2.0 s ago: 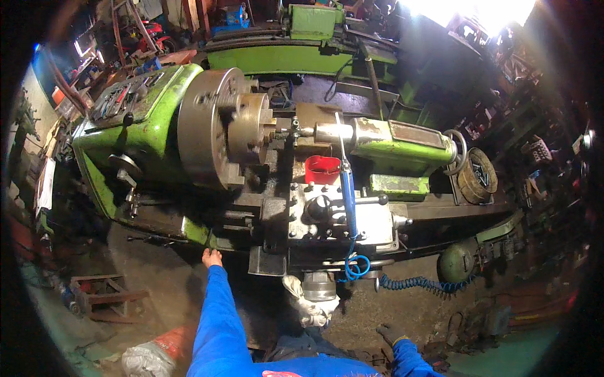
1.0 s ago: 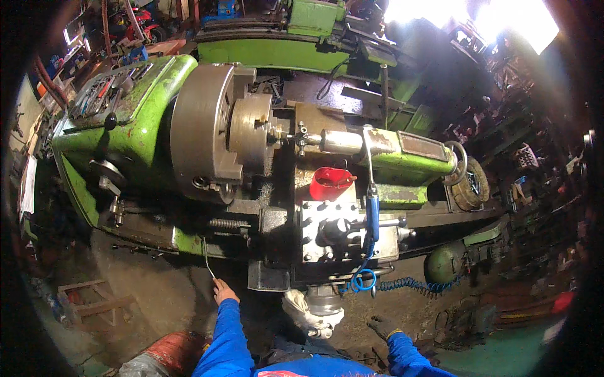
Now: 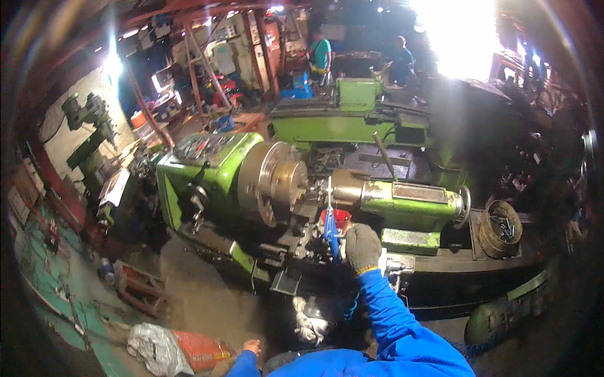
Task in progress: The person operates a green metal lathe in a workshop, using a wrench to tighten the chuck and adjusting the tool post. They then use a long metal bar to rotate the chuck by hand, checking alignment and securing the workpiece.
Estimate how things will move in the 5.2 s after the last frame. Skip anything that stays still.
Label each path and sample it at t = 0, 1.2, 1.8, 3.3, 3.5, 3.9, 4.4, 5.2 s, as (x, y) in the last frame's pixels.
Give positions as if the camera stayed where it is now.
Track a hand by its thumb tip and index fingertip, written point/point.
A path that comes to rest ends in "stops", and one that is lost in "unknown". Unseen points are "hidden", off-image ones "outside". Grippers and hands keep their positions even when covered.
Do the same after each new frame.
left hand: (258, 341)/(258, 341) (263, 367)/(261, 367) (259, 370)/(259, 375) (255, 369)/(256, 374) (258, 372)/(254, 372) outside outside outside
right hand: (351, 230)/(354, 232) (353, 217)/(358, 216) (352, 218)/(355, 218) (354, 216)/(357, 214) (360, 214)/(359, 211) (348, 218)/(353, 213) (347, 217)/(346, 215) (351, 210)/(352, 207)

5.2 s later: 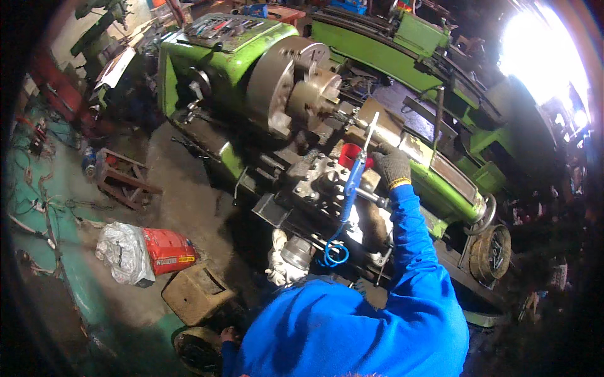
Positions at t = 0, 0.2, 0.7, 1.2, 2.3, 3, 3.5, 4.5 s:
small oil brush: (368, 156) (376, 160) (377, 168) (378, 165) (386, 161) (356, 109) (350, 100) (352, 96)
left hand: (235, 322)/(231, 322) (233, 320)/(229, 319) (228, 316)/(220, 310) (232, 315)/(227, 312) (237, 313)/(236, 314) (241, 321)/(241, 322) (245, 328)/(241, 328) (245, 324)/(245, 325)
right hand: (375, 155)/(377, 151) (389, 161)/(391, 158) (392, 178)/(392, 172) (393, 175)/(394, 169) (396, 176)/(396, 169) (365, 104)/(367, 100) (352, 95)/(357, 93) (355, 95)/(359, 95)

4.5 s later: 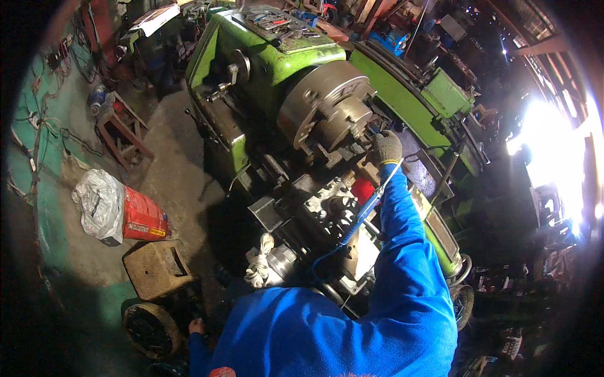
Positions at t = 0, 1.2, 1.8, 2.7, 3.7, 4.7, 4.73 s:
small oil brush: (374, 133) (368, 136) (368, 140) (366, 142) (365, 147) hidden hidden
right hand: (377, 133)/(380, 134) (371, 137)/(374, 136) (372, 139)/(373, 137) (371, 145)/(374, 142) (370, 152)/(374, 149) stops

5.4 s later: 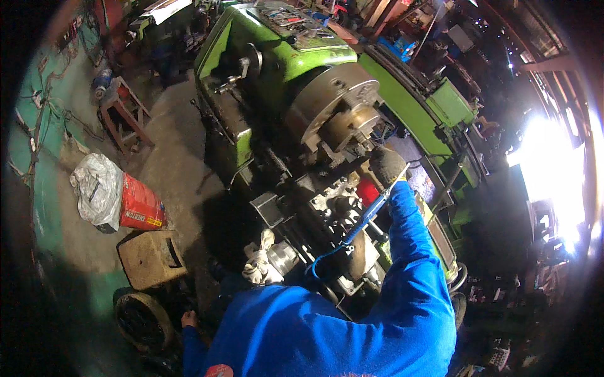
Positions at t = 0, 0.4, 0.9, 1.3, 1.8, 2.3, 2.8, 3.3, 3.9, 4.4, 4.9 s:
left hand: (194, 308)/(192, 309) (194, 309)/(193, 310) (194, 309)/(193, 310) (193, 308)/(193, 312) (191, 304)/(190, 307) (188, 302)/(188, 309) (195, 308)/(192, 310) (190, 303)/(191, 303) (183, 302)/(185, 304) (186, 300)/(185, 299) (183, 300)/(182, 299)
right hand: (372, 160)/(374, 156) (365, 161)/(373, 154) (371, 157)/(375, 153) (382, 145)/(382, 143) (378, 153)/(378, 145) (378, 153)/(376, 150) (378, 156)/(377, 150) (374, 153)/(373, 149) (383, 141)/(385, 141) (381, 147)/(383, 146) (384, 151)/(387, 149)

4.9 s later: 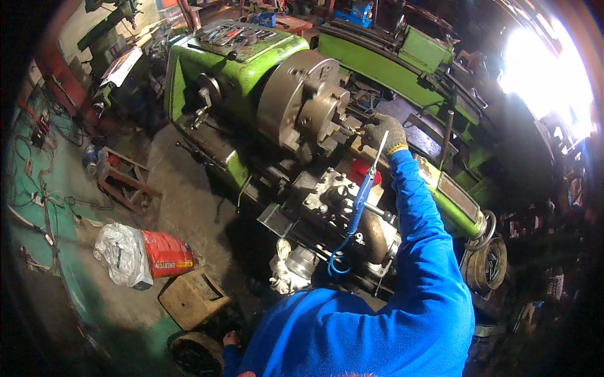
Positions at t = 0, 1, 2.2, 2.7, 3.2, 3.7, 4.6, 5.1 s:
bent spindle control lever: (241, 193) (241, 193) (241, 193) (241, 193) (241, 193) (241, 193) (247, 200) (249, 180)
small oil brush: (359, 127) (367, 172) stops
green lathe tailstock with handwheel: (451, 201) (451, 201) (443, 205) (442, 207) (450, 215) (454, 207) stops
left hand: (230, 326)/(230, 326) (284, 208)/(284, 191) (332, 211)/(339, 201) (332, 213)/(340, 203) (329, 212)/(338, 204) (336, 203)/(344, 179) (251, 211)/(247, 222) (246, 183)/(249, 191)
right hand: (366, 126)/(370, 122) (400, 180)/(402, 178) (491, 228)/(495, 232) (491, 231)/(498, 233) (494, 234)/(497, 238) (479, 214)/(487, 212) (413, 196)/(418, 201) (409, 195)/(415, 203)

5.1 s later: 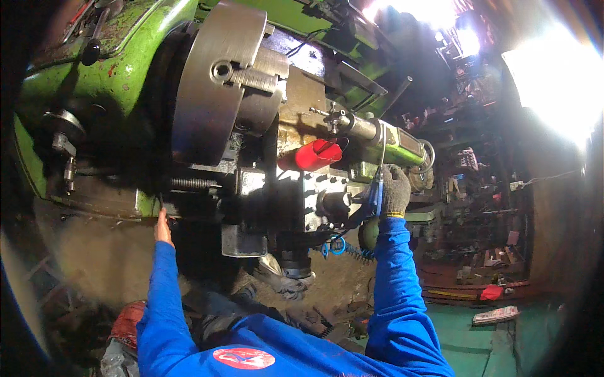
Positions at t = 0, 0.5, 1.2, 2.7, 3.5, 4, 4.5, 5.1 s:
bent spindle control lever: (161, 203) (163, 214) (164, 217) (162, 227) stops
gear lever with black ball knob: (95, 40) (95, 40) (95, 40) (106, 29) (88, 28) (78, 40) stops
long metal bar: hidden hidden hidden hidden (81, 234) (101, 209) (110, 214) (36, 132)
left hand: (160, 207)/(168, 213) (165, 226)/(173, 232) (172, 228)/(178, 240) (123, 39)/(105, 25) (82, 55)/(85, 36) (109, 210)/(113, 211) (113, 207)/(112, 202) (70, 226)/(61, 202)
right hand: (383, 166)/(384, 168) (386, 166)/(387, 167) (385, 170)/(388, 173) (377, 231)/(372, 226) (275, 322)/(278, 318) (275, 326)/(276, 322) (286, 315)/(291, 312) (284, 275)/(305, 247)

